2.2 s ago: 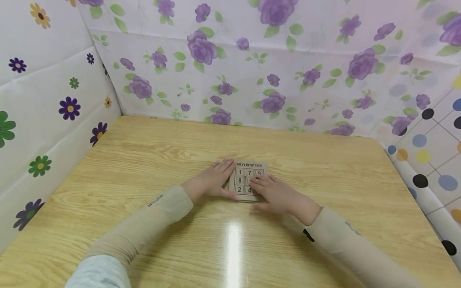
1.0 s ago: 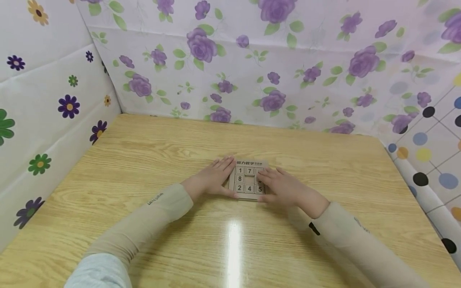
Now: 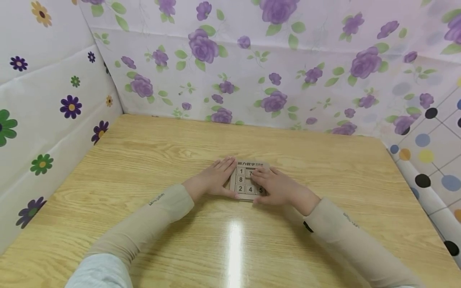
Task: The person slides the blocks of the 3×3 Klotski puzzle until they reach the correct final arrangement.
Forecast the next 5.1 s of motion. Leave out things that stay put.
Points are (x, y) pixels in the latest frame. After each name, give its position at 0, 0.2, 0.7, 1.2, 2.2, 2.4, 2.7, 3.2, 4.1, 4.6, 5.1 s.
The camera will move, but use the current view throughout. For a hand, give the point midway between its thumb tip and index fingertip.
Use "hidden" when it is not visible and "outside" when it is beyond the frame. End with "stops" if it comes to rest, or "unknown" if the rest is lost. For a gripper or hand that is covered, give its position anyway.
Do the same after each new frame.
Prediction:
wooden number 3 tile: (261, 181) (261, 181) (261, 181) (261, 178) (261, 172) stops
wooden number 6 tile: (261, 172) (261, 172) (260, 171) (251, 172) stops
wooden number 5 tile: (261, 190) (261, 190) (261, 190) (261, 190) (261, 190) (261, 190) (261, 190) (260, 190) (260, 180) (260, 181) (260, 189)
right hand: (249, 187) (250, 192) (254, 185) (248, 185) (257, 185) (257, 185) (260, 193) (259, 203) (250, 201) (257, 194) (256, 202)

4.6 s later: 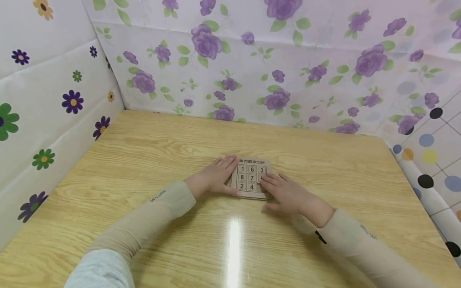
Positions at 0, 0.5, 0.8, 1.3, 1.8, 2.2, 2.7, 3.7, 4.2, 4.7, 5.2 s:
wooden number 7 tile: (252, 178) (252, 178) (252, 178) (261, 179) (262, 178) (262, 178) (262, 178) (262, 178) (261, 179) (261, 188) (261, 188)
wooden number 5 tile: (261, 179) (261, 188) (262, 188) (262, 188) hidden hidden hidden hidden (252, 187) stops
wooden number 4 tile: (252, 187) (252, 187) (252, 187) (252, 187) (252, 187) (252, 184) (252, 178) stops
right hand: (258, 192) (258, 200) (252, 192) (256, 189) (256, 196) (251, 200) (254, 194) unknown

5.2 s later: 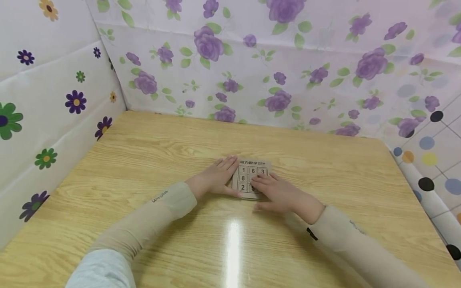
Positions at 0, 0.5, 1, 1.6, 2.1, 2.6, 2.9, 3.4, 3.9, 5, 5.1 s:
wooden number 7 tile: (262, 189) (263, 189) hidden hidden hidden hidden hidden hidden hidden (253, 188) (253, 188)
wooden number 5 tile: (253, 188) (253, 188) (253, 188) (253, 188) (252, 188) (252, 188) (252, 188) (247, 187) (243, 187) stops
wooden number 4 tile: (253, 179) (263, 180) hidden hidden (263, 179) stops
wooden number 8 tile: (243, 178) (243, 178) (244, 178) (253, 179) stops
wooden number 2 tile: (243, 187) (243, 187) (243, 187) (243, 187) (243, 187) (243, 178) stops
right hand: (249, 192) (259, 192) (243, 191) (253, 191) (241, 201) (242, 193) (250, 197) (247, 199) (246, 200) (254, 199) (256, 195)

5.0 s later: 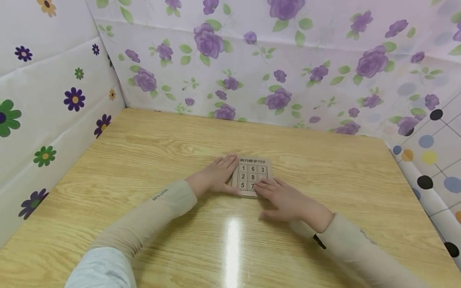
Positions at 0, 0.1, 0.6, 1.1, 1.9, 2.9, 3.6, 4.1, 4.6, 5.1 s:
wooden number 7 tile: (253, 186) (253, 186) (253, 186) (253, 186) (253, 186) (253, 186) hidden hidden (252, 185) (243, 184)
wooden number 5 tile: (243, 186) (243, 186) (243, 186) (243, 186) (243, 186) (243, 186) (243, 185) (243, 180) (243, 176) (243, 176)
wooden number 4 tile: (263, 177) (263, 178) (262, 186) (263, 186) (263, 187) hidden hidden hidden hidden hidden
wooden number 8 tile: (253, 178) (253, 178) (253, 178) (253, 178) (262, 177) hidden hidden hidden (263, 177) (263, 177)
wooden number 2 tile: (243, 177) (243, 177) (243, 177) (243, 177) (243, 177) (252, 176) stops
right hand: (254, 197) (256, 194) (262, 196) (256, 192) (258, 189) (249, 188) (241, 196) unknown

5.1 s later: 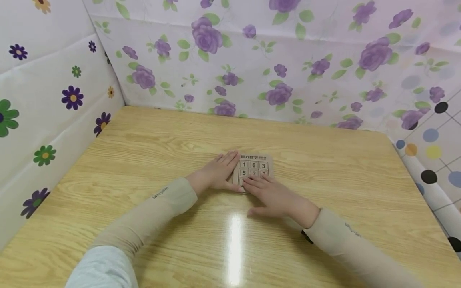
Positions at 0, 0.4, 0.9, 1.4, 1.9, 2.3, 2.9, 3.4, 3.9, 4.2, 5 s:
wooden number 7 tile: (243, 182) (243, 182) (243, 182) (243, 182) (243, 182) (243, 182) (243, 182) (243, 182) (243, 182) (243, 182) (253, 183)
wooden number 4 tile: hidden (263, 183) (253, 183) (254, 183) (254, 183) (254, 183) (254, 183) (254, 183) (254, 174) stops
wooden number 8 tile: (264, 174) (264, 174) (264, 174) (263, 175) (263, 183) (263, 184) (264, 184) hidden hidden hidden hidden
wooden number 2 tile: (254, 174) (254, 174) (254, 174) (254, 174) (254, 174) (254, 174) (263, 174) stops
right hand: (243, 196) (257, 195) (251, 194) (258, 185) (260, 195) (254, 188) (259, 186) (254, 193) (252, 188) (246, 193) (255, 195)

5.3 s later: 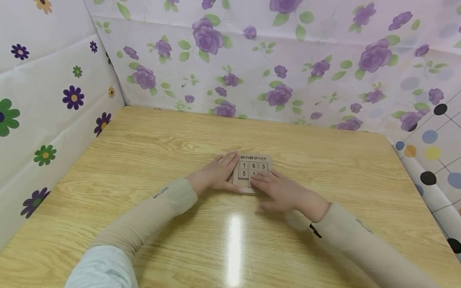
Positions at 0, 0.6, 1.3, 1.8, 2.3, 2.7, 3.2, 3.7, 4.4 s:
wooden number 4 tile: (254, 174) (254, 174) (253, 174) (243, 174) stops

